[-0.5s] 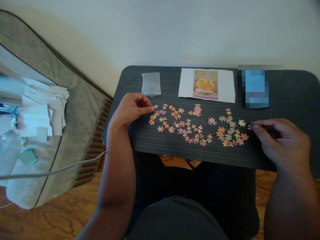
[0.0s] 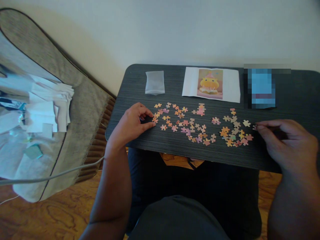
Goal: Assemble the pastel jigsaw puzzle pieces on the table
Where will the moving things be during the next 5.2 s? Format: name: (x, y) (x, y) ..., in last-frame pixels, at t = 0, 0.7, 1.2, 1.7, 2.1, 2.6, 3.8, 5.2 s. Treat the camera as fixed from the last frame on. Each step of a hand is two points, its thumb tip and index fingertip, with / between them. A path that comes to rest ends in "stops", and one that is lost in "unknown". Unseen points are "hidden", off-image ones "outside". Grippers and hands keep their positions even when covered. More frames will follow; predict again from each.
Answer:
orange puzzle piece: (155, 120) (156, 121) (156, 121) (157, 119) (175, 114) (183, 114) (184, 114) (184, 117)
left hand: (155, 124)/(154, 119) (153, 122)/(156, 119) (157, 124)/(155, 122) (159, 123)/(156, 121) (176, 117)/(176, 112) (181, 116)/(184, 112) (181, 117)/(185, 113) (188, 119)/(187, 114)
right hand: (260, 127)/(260, 124) (259, 127)/(259, 125) (260, 126)/(257, 125) (261, 126)/(253, 121) (230, 118)/(216, 115) (217, 120)/(212, 119) (217, 117)/(214, 118) (204, 113)/(201, 110)

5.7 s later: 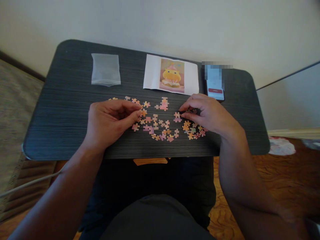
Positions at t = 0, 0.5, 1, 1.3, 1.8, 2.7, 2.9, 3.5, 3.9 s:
orange puzzle piece: (142, 111) (142, 112) (144, 137) (143, 138) hidden hidden hidden (144, 139) (144, 139)
left hand: (145, 113)/(142, 109) (142, 113)/(142, 111) (140, 139)/(146, 139) (140, 138)/(144, 134) (146, 146)/(156, 133) (149, 145)/(153, 133) (143, 143)/(150, 134) (141, 137)/(147, 125) (139, 136)/(147, 124)
right hand: (182, 115)/(179, 114) (189, 105)/(188, 106) (211, 87)/(209, 89) (211, 88)/(208, 90) (203, 95)/(203, 96) (177, 126)/(168, 128) (181, 121)/(172, 124) (208, 107)/(200, 106) (211, 112)/(203, 110)

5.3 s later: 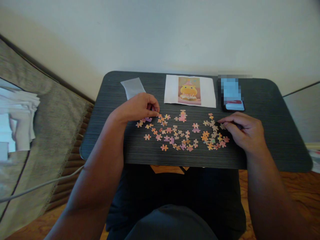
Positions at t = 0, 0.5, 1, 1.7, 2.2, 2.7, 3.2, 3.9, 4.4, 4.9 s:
right hand: (225, 122)/(219, 123) (223, 123)/(218, 123) (224, 123)/(219, 123) (223, 123)/(219, 123) (224, 122)/(218, 124) (224, 122)/(218, 123) (229, 118)/(223, 121) (209, 140)/(206, 135) (204, 143)/(204, 139) (206, 134)/(206, 131)

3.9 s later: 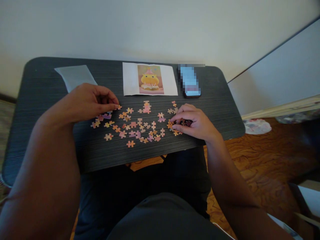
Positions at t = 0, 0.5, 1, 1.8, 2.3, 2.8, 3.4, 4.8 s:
peach puzzle piece: (170, 123) (170, 125) (170, 118) (162, 115) (161, 115) (161, 116) (153, 110) (152, 110)
left hand: (118, 108)/(117, 107) (119, 108)/(118, 107) (119, 108)/(118, 106) (120, 109)/(119, 107) (120, 108)/(118, 107) (127, 102)/(128, 101) (140, 110)/(145, 111) (139, 115)/(147, 116)
right hand: (173, 127)/(170, 124) (170, 131)/(170, 127) (171, 122)/(170, 119) (162, 115)/(162, 115) (162, 117)/(162, 116) (162, 116)/(163, 114) (156, 110)/(156, 109) (156, 110)/(153, 111)

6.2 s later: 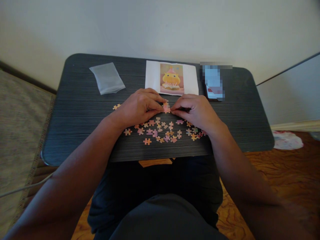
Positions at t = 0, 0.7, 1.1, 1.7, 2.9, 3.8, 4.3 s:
peach puzzle piece: (170, 109) (170, 109) (171, 110) (170, 110) (181, 109) (175, 116) hidden
left hand: (159, 110)/(168, 114) (158, 113)/(166, 115) (161, 112)/(168, 114) (161, 114)/(166, 115) (161, 113)/(167, 115) (160, 109)/(168, 109) (141, 100)/(143, 101)
right hand: (174, 112)/(170, 114) (178, 116)/(172, 117) (174, 113)/(173, 109) (171, 112)/(174, 110) (179, 112)/(183, 110) (178, 116)/(174, 118) (171, 126)/(169, 126)

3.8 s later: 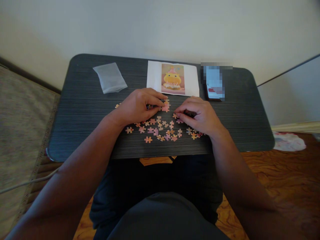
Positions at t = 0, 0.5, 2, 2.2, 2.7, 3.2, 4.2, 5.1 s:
left hand: (161, 108)/(169, 108) (143, 100)/(145, 100) (133, 109)/(139, 105) (135, 108)/(140, 104) stops
right hand: (179, 115)/(175, 117) (172, 125)/(169, 125) (179, 119)/(179, 120) (179, 119)/(179, 120) (179, 118)/(179, 120) (181, 117)/(180, 120) (188, 108)/(188, 113) (187, 109)/(187, 114)

